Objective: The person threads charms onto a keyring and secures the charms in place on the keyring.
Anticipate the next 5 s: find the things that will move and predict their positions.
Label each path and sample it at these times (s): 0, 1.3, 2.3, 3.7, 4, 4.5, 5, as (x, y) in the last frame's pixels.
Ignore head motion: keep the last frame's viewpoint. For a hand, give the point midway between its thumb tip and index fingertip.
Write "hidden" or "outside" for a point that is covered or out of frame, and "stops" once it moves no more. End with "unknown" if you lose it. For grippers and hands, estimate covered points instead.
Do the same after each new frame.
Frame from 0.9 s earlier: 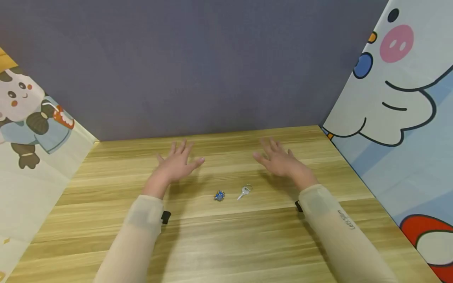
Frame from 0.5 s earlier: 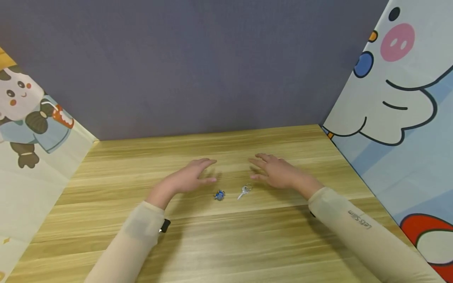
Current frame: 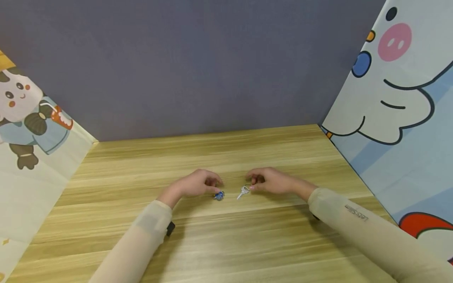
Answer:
small blue charm: (219, 196) (220, 195) (215, 189) (229, 173) (232, 171) stops
silver key with keyring: (243, 191) (244, 191) (253, 173) (239, 169) stops
left hand: (223, 190) (222, 195) (219, 185) (232, 163) stops
right hand: (250, 185) (249, 188) (253, 174) (236, 166) (237, 163) stops

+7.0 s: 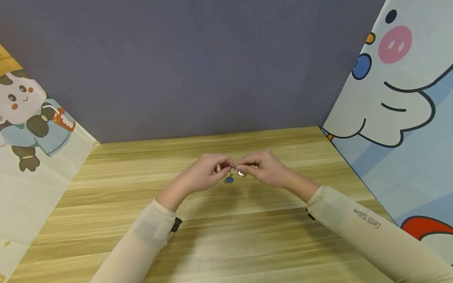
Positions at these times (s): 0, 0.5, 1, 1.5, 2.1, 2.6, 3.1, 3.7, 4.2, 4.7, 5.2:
small blue charm: (229, 179) (229, 176) (229, 175) (232, 176) (230, 174) (237, 172) (233, 179) stops
silver key with keyring: (241, 173) (240, 169) (235, 167) (236, 170) (238, 169) (240, 167) (238, 169) (238, 173) (240, 172) (237, 170) (236, 170)

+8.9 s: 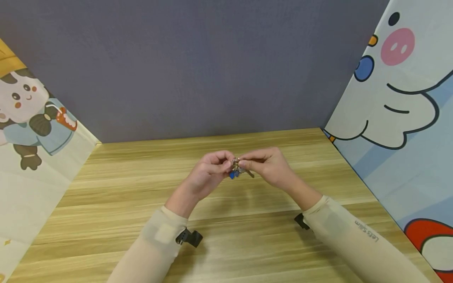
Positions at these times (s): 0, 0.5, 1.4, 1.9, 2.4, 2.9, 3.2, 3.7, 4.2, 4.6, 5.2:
small blue charm: (233, 174) (233, 174) (238, 177) (238, 180) (240, 181) (241, 179) (240, 178) (236, 180) (236, 178) (239, 180) (239, 183)
right hand: (240, 163) (240, 163) (242, 167) (242, 171) (242, 173) (242, 170) (241, 169) (240, 166) (241, 167) (242, 170) (243, 174)

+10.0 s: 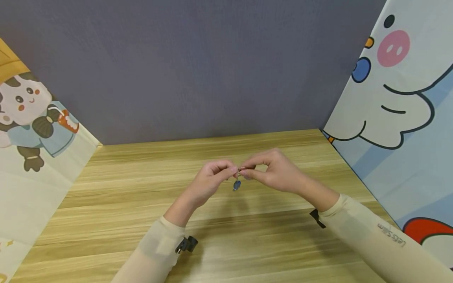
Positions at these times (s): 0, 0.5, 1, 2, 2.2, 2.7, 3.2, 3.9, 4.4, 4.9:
small blue charm: (237, 184) (237, 185) (236, 182) (232, 185) (235, 183) (234, 185) (235, 186) (235, 180) (229, 177) (223, 175)
silver key with keyring: (247, 177) (244, 177) (245, 177) (245, 179) (245, 179) (247, 179) (249, 179) (247, 176) (249, 171) (255, 172)
right hand: (242, 175) (241, 178) (240, 175) (240, 175) (241, 175) (242, 176) (245, 176) (245, 173) (249, 170) (252, 174)

